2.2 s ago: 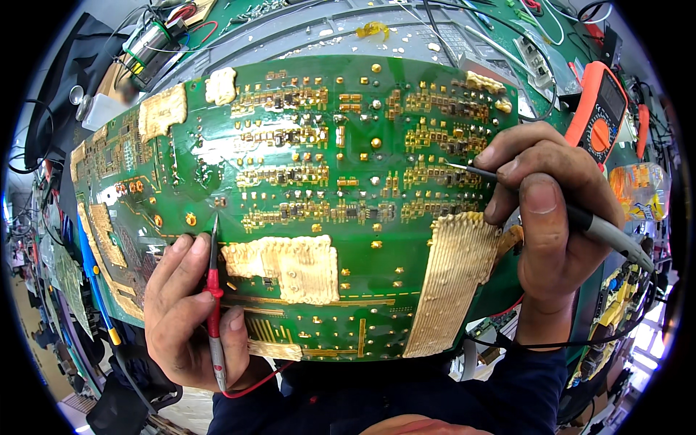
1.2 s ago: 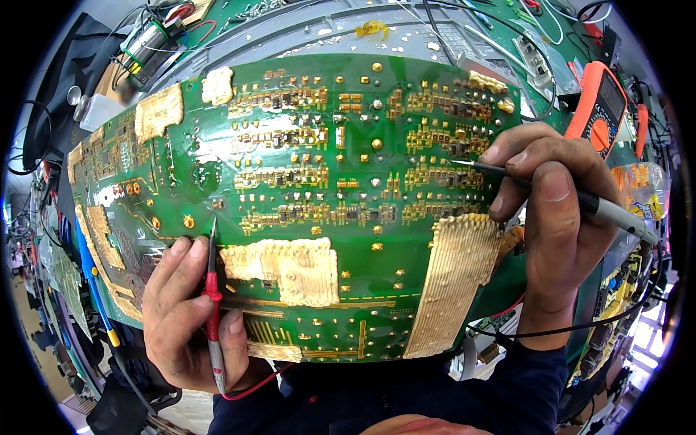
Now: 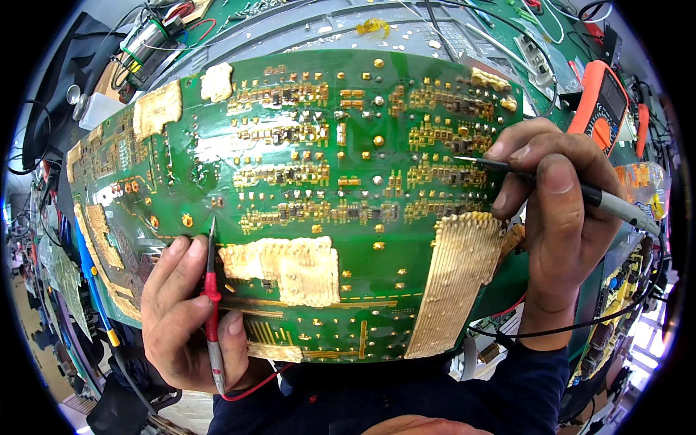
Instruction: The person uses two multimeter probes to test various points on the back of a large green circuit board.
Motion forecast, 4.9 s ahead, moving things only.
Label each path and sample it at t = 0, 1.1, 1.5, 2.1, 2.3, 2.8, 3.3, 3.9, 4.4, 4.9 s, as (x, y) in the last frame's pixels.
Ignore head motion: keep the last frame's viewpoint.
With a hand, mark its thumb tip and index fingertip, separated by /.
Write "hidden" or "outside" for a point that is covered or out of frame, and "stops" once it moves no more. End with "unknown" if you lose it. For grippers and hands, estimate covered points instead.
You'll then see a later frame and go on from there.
red multimeter probe: (212, 304) (213, 308) (206, 320) (203, 318) stops
black multimeter probe: (579, 191) (588, 176) (588, 172) (580, 177) stops
large green circuit board: (310, 207) (313, 213) (298, 234) (289, 247) (291, 246) (288, 244) (287, 241) (285, 242) (287, 242) (296, 209)
left hand: (235, 308)/(200, 295) (236, 308)/(201, 294) (227, 308)/(196, 289) (225, 304)/(193, 283) stops
right hand: (562, 162)/(521, 155) (581, 151)/(532, 133) (567, 137)/(521, 123) (541, 141)/(508, 134) (541, 143)/(509, 135) (543, 141)/(511, 139) (543, 141)/(512, 139) (550, 140)/(513, 137) (544, 144)/(508, 139) (546, 145)/(510, 138)

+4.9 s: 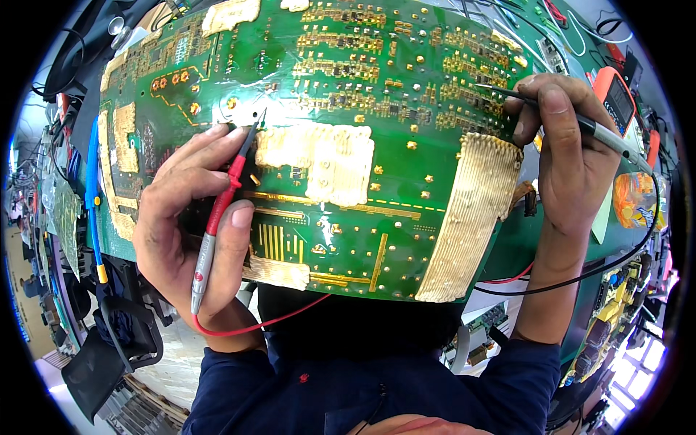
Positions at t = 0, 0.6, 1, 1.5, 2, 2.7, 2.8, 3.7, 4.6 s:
red multimeter probe: (220, 209) (221, 209) (217, 218) (222, 222) (208, 125) (197, 42) (209, 66) (241, 120) (214, 111)
black multimeter probe: (580, 123) (582, 126) (588, 122) (576, 101) (545, 83) (568, 96) (576, 95) (598, 35) (555, 76)
large green circuit board: (333, 125) (333, 125) (331, 125) (307, 138) (305, 117) (308, 124) (304, 132) (304, 121) (293, 120)
right hand: (552, 92)/(524, 90) (554, 95)/(525, 90) (572, 97)/(535, 71) (554, 65)/(536, 36) (516, 60)/(502, 40) (545, 70)/(534, 40) (552, 74)/(544, 40) (557, 12)/outside (529, 60)/(492, 36)

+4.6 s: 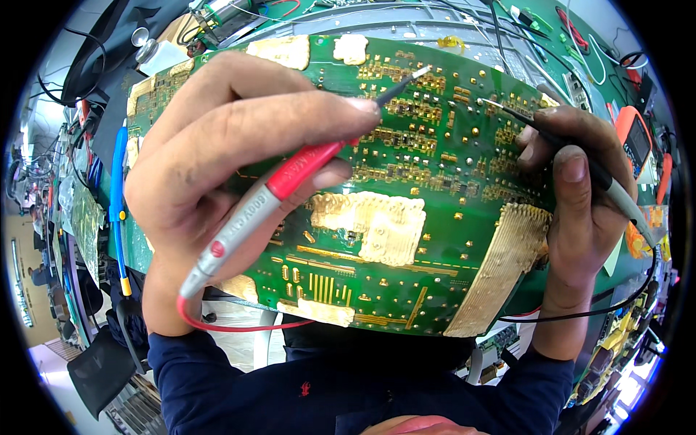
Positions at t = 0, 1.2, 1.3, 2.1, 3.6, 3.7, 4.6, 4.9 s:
red multimeter probe: (286, 183) (313, 203) (313, 201) (301, 184) hidden hidden (305, 224) (312, 223)
black multimeter probe: (589, 166) (593, 175) (599, 178) (586, 180) (576, 187) (578, 185) (576, 198) (572, 197)
left hand: (337, 175)/(350, 118) (349, 201)/(385, 142) (348, 199)/(384, 141) (360, 202)/(377, 117) unknown
right hand: (572, 159)/(540, 112) (580, 161)/(540, 114) (589, 159)/(544, 105) (562, 162)/(544, 92) (532, 170)/(523, 148) (533, 170)/(524, 148) (532, 192)/(524, 164) (525, 192)/(518, 166)

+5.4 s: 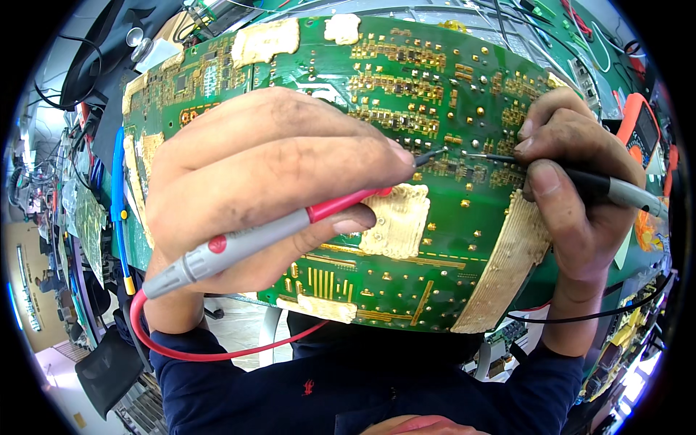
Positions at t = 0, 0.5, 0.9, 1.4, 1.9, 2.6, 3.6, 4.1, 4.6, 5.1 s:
red multimeter probe: (303, 216) (301, 212) (292, 207) (303, 212) (289, 198) (293, 206) (216, 178) (230, 194) (202, 184) (200, 197)
black multimeter probe: (587, 182) (580, 177) (572, 172) (591, 180) (581, 170) (569, 171) (597, 168) (594, 176) (592, 168) (592, 168)
large green circuit board: (355, 169) (434, 157) (408, 154) (357, 165) (404, 150) (425, 157) (354, 169) (360, 168) stops
left hand: (376, 229)/(390, 157) (361, 233)/(370, 156) (360, 223)/(371, 152) (372, 228)/(385, 157) (348, 209)/(370, 149) (356, 203)/(374, 153) (321, 195)/(326, 108) (320, 202)/(327, 126) (289, 184)/(289, 114) (297, 200)/(289, 136)
right hand: (537, 173)/(527, 148) (515, 165)/(520, 158) (511, 162)/(515, 150) (529, 167)/(526, 149) (510, 161)/(511, 145) (503, 162)/(512, 160) (564, 152)/(535, 113) (565, 155)/(537, 109) (568, 147)/(544, 101) (567, 144)/(544, 97)

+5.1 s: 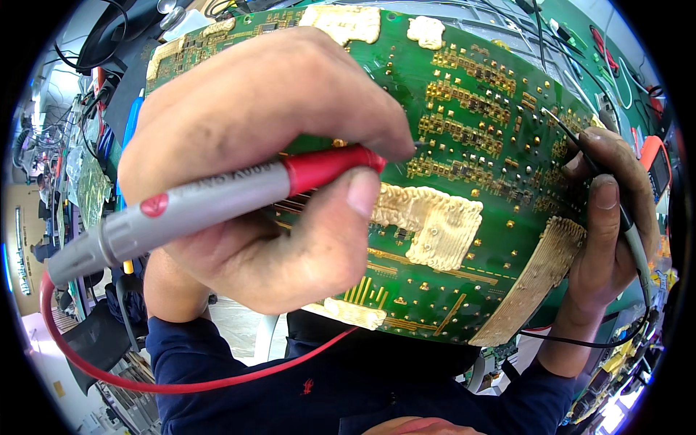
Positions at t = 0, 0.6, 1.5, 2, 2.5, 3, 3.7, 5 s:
red multimeter probe: (253, 187) (265, 192) (364, 241) (370, 220) (367, 223) (363, 226) (370, 188) (381, 189)
black multimeter probe: (619, 208) (618, 208) (624, 225) (616, 227) (613, 228) (614, 231) (593, 219) (602, 212)
large green circuit board: (411, 175) (409, 176) (408, 175) (407, 172) (404, 173) (398, 176) (497, 176) (469, 171)
left hand: (382, 207)/(368, 133) (358, 197)/(358, 138) (444, 239)/(466, 161) (439, 225)/(467, 151) unknown
right hand: (603, 183)/(585, 135) (600, 184)/(588, 135) (600, 198)/(585, 166) (589, 199)/(577, 175) (583, 197)/(572, 172) (583, 196)/(573, 171) (550, 175)/(557, 179) (550, 168)/(554, 162)

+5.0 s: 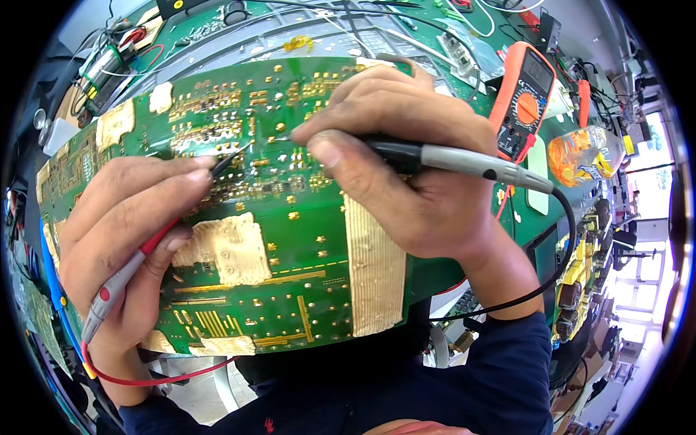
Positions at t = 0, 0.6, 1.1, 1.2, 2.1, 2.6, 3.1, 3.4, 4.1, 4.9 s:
red multimeter probe: (144, 252) (147, 250) (140, 202) (139, 188) (114, 240) (93, 274) (95, 271) (93, 271) (98, 274) (102, 261)
black multimeter probe: (422, 154) (414, 155) (393, 128) (386, 116) (429, 155) (425, 146) (423, 147) hidden hidden (403, 138)
large green circuit board: (223, 199) (226, 197) (229, 196) (231, 195) (195, 223) (206, 211) (206, 212) hidden hidden (202, 212)
left hand: (185, 236)/(198, 175) (187, 230)/(200, 172) (188, 186)/(205, 148) (190, 174)/(208, 142) (158, 224)/(165, 169) (131, 251)/(138, 209) (131, 254)/(140, 209) (127, 252)/(139, 207) (134, 255)/(143, 210) (136, 245)/(148, 206)
right hand: (325, 145)/(323, 138) (315, 147)/(318, 142) (303, 135)/(308, 128) (304, 125)/(304, 124) (348, 130)/(332, 123) (372, 126)/(348, 111) (371, 129)/(348, 112) unknown

